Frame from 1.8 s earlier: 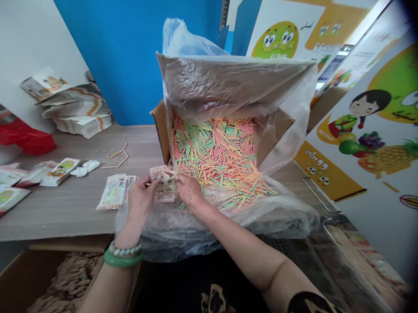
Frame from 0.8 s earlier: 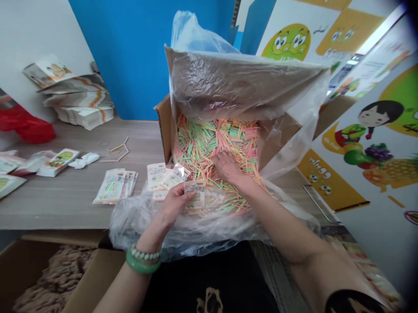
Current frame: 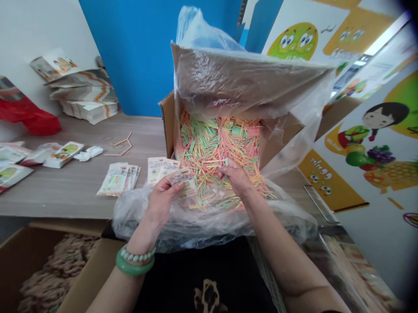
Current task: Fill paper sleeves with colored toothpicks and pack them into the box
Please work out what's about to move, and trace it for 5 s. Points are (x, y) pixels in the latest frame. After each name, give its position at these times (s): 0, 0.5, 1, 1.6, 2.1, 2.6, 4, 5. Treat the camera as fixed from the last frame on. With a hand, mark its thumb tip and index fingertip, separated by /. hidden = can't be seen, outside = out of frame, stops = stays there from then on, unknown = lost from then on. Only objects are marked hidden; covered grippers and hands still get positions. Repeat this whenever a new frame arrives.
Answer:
small printed sleeve: (184, 184) (214, 189) (212, 198) (204, 192) (226, 211) (200, 192) (205, 203) (202, 203)
bunch of colored toothpicks: (220, 163) (228, 180) (221, 192) (220, 193) (217, 192) (214, 191) (213, 183) (204, 188)
left hand: (187, 183)/(186, 180) (209, 196)/(211, 202) (212, 199)/(214, 203) (206, 189)/(203, 187) (222, 206)/(227, 211) (196, 187)/(195, 189) (210, 194)/(203, 200) (208, 192)/(209, 197)
right hand: (220, 166)/(222, 171) (219, 183)/(217, 182) (213, 193)/(214, 196) (214, 194)/(213, 191) (205, 196)/(206, 199) (209, 195)/(208, 194) (214, 172)/(213, 177) (203, 180)/(202, 185)

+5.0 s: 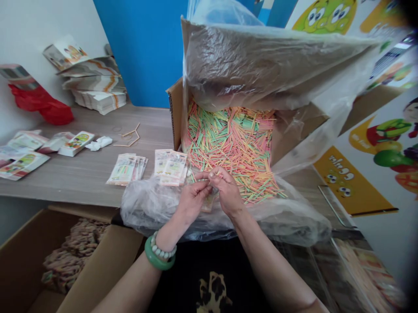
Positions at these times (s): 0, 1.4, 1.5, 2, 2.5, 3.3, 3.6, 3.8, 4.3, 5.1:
small printed sleeve: (208, 197) (190, 189) (173, 177) (127, 162) (122, 169) stops
small printed sleeve: hidden hidden hidden (176, 162) (174, 187) (189, 212) (189, 210) (192, 209) stops
bunch of colored toothpicks: hidden hidden hidden hidden hidden (206, 189) (202, 185) (208, 179) (211, 162) (223, 151)
left hand: (215, 187)/(216, 192) (191, 181)/(192, 184) (170, 172)/(170, 176) (130, 158)/(121, 152) (175, 176)/(172, 172) (189, 220)/(194, 224) (189, 219)/(195, 223) (191, 217)/(195, 220) (193, 216)/(198, 218) (194, 215)/(198, 217)
right hand: (210, 174)/(209, 180) (194, 187)/(196, 191) (190, 183)/(190, 185) (182, 169)/(183, 167) (187, 181)/(186, 183) (207, 185)/(204, 189) (205, 188)/(203, 184) (211, 181)/(207, 183) (213, 167)/(210, 161) (223, 149)/(221, 152)

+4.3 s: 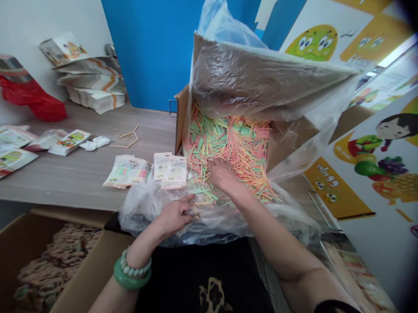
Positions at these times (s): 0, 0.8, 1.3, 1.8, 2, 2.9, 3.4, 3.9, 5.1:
small printed sleeve: (193, 210) (193, 211) (214, 192) (221, 192) (204, 187) (193, 201) (203, 203) (208, 207) (159, 185)
bunch of colored toothpicks: (212, 167) (224, 157) (216, 188) (212, 186) (211, 185) (218, 183) (227, 178) (212, 189) hidden
left hand: (194, 220)/(199, 222) (196, 220)/(200, 222) (213, 192)/(217, 191) (215, 192)/(220, 193) (213, 182)/(211, 180) (201, 192)/(193, 199) (206, 196)/(196, 202) (212, 198)/(205, 201) (161, 175)/(163, 181)
right hand: (214, 171)/(210, 166) (224, 155)/(221, 157) (209, 188)/(209, 193) unknown

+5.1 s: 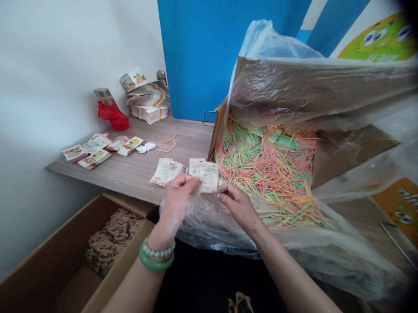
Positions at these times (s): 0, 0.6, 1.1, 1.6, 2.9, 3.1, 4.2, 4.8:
small printed sleeve: (195, 186) (164, 170) stops
small printed sleeve: hidden (216, 168) (215, 182) (230, 201) (212, 195) (231, 212) (233, 200) (219, 200)
bunch of colored toothpicks: hidden hidden (239, 180) hidden (245, 194) (239, 200) hidden (231, 198)
left hand: (197, 177)/(198, 183) (164, 161)/(161, 157) (222, 183)/(219, 180) (235, 200)/(234, 196) (217, 195)/(216, 190) (227, 214)/(226, 218) (234, 198)/(234, 187) (223, 197)/(217, 199)
right hand: (220, 194)/(219, 195) (222, 175)/(219, 173) (239, 179)/(233, 182) unknown

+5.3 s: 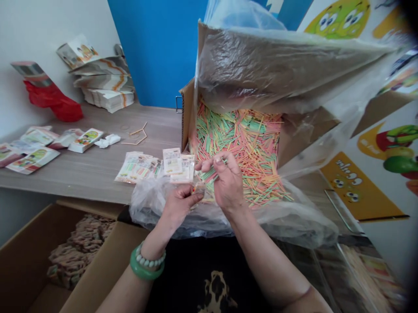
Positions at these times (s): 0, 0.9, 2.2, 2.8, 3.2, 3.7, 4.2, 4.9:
small printed sleeve: (204, 190) (202, 198) (129, 163) (129, 164) (134, 164) hidden hidden hidden
stack of filled sleeves: (139, 169) (139, 169) (139, 169) (139, 169) (140, 168) (125, 173) (118, 177) (107, 172)
left hand: (205, 195)/(200, 198) (207, 196)/(200, 199) (133, 161)/(136, 168) (121, 158)/(125, 163) (136, 165)/(130, 170) (131, 175)/(133, 167) (118, 182)/(114, 171) (112, 182)/(115, 169)
right hand: (218, 156)/(215, 163) (214, 167)/(214, 171) (158, 191)/(162, 190) (149, 189)/(150, 193) (154, 172)/(155, 175) (139, 177)/(140, 176) (129, 179)/(130, 168) (114, 181)/(112, 168)

